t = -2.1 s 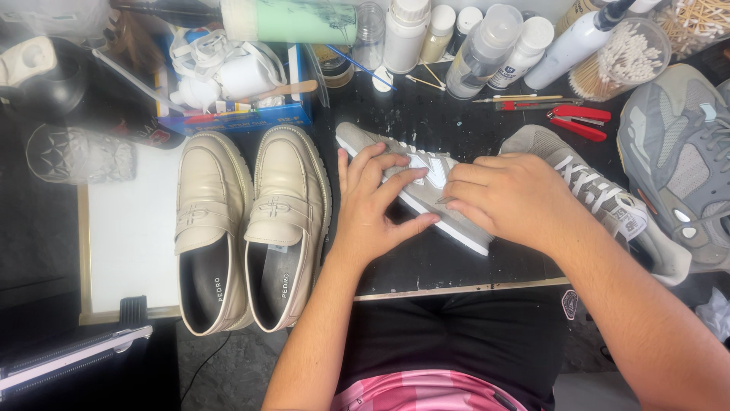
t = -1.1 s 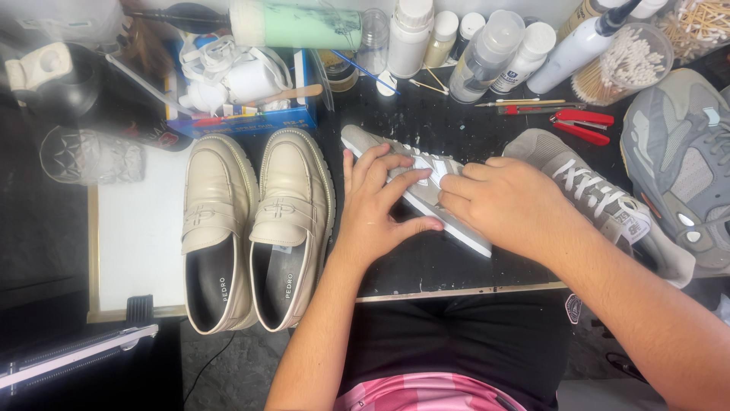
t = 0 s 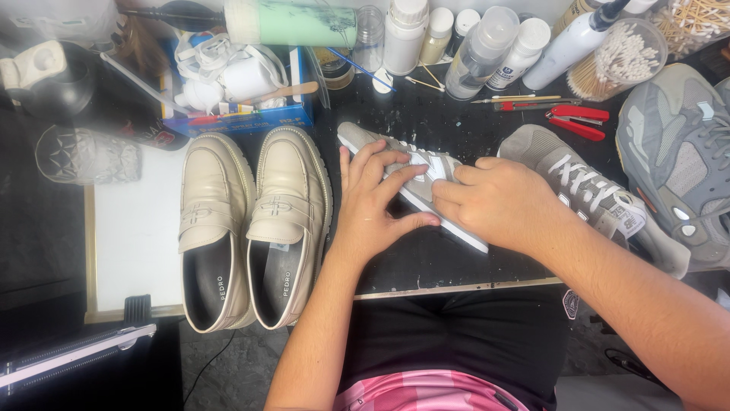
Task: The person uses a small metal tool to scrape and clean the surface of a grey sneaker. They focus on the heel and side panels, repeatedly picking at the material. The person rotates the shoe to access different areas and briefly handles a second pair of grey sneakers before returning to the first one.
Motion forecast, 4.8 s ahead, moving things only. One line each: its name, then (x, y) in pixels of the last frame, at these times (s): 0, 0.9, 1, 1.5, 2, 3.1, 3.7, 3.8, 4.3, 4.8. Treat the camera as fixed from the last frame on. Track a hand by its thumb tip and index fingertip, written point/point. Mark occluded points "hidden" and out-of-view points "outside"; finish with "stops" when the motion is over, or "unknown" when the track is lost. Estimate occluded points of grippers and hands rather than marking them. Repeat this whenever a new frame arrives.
small red-handled metal thread snips: hidden (457, 192) (474, 196) (489, 216) (482, 208) (471, 206) (499, 216) (499, 215) (507, 213) (498, 207)
left hand: (438, 226)/(423, 170) (438, 226)/(422, 172) (438, 221)/(421, 173) (448, 194)/(423, 172) stops
right hand: (455, 212)/(453, 204) (454, 201)/(456, 188) (469, 208)/(469, 190) (488, 227)/(484, 206) (486, 217)/(474, 200) (481, 216)/(470, 200) (480, 218)/(482, 201) (478, 215)/(481, 199) (487, 215)/(490, 197) (481, 212)/(481, 197)

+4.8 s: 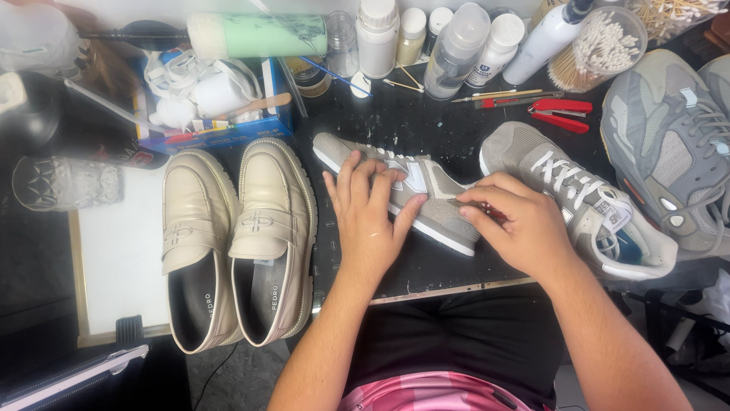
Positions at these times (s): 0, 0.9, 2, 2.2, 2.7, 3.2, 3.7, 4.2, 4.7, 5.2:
grey suede sneaker with white sole: (405, 191) (404, 190) (405, 191) (404, 191) (404, 192) (407, 192) (400, 203) (391, 183) (368, 191) (359, 166)
small red-handled metal thread snips: (479, 208) (484, 211) (463, 214) (467, 215) (463, 213) (505, 229) (507, 234) (488, 226) (470, 219) (470, 219)
chunky grey-blue sneaker with loose laces: (719, 87) (719, 87) (719, 87) (719, 87) (719, 87) (719, 87) (719, 87) (719, 87) (719, 87) outside
left hand: (424, 200)/(399, 177) (423, 199)/(399, 176) (424, 200)/(399, 177) (424, 200)/(399, 177) (423, 199)/(399, 178) (433, 213)/(409, 180) (421, 252)/(416, 174) (396, 237)/(353, 163) (380, 230)/(349, 163) (371, 205)/(333, 136)
right hand: (462, 214)/(461, 198) (462, 215)/(467, 199) (473, 223)/(466, 207) (477, 224)/(470, 208) (473, 220)/(465, 207) (468, 232)/(488, 194) (468, 241)/(494, 186) (463, 239)/(454, 206) (541, 235)/(541, 223) (728, 181)/outside

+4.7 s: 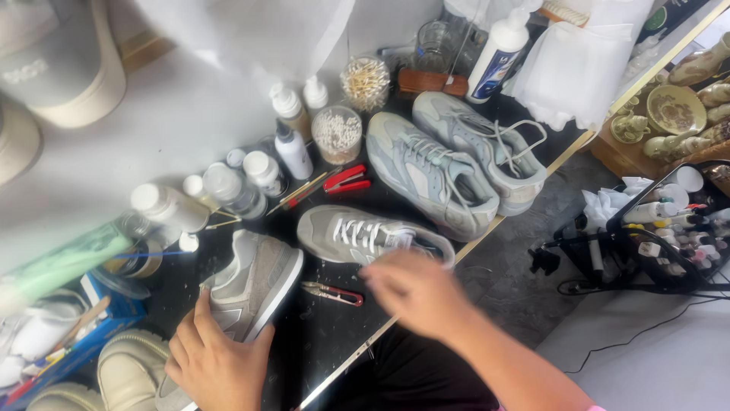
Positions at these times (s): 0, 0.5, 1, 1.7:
grey suede sneaker with white sole: (237, 303) (230, 282) (249, 272) (264, 256)
chunky grey-blue sneaker with loose laces: (481, 148) (480, 137) (501, 154) (545, 174)
left hand: (267, 328)/(204, 291) (258, 306)/(191, 271) (272, 296)/(216, 253) (281, 280)/(232, 237)
right hand: (378, 285)/(372, 275) (522, 172)/(531, 141) (557, 178)/(554, 153) (628, 208)/(616, 205)

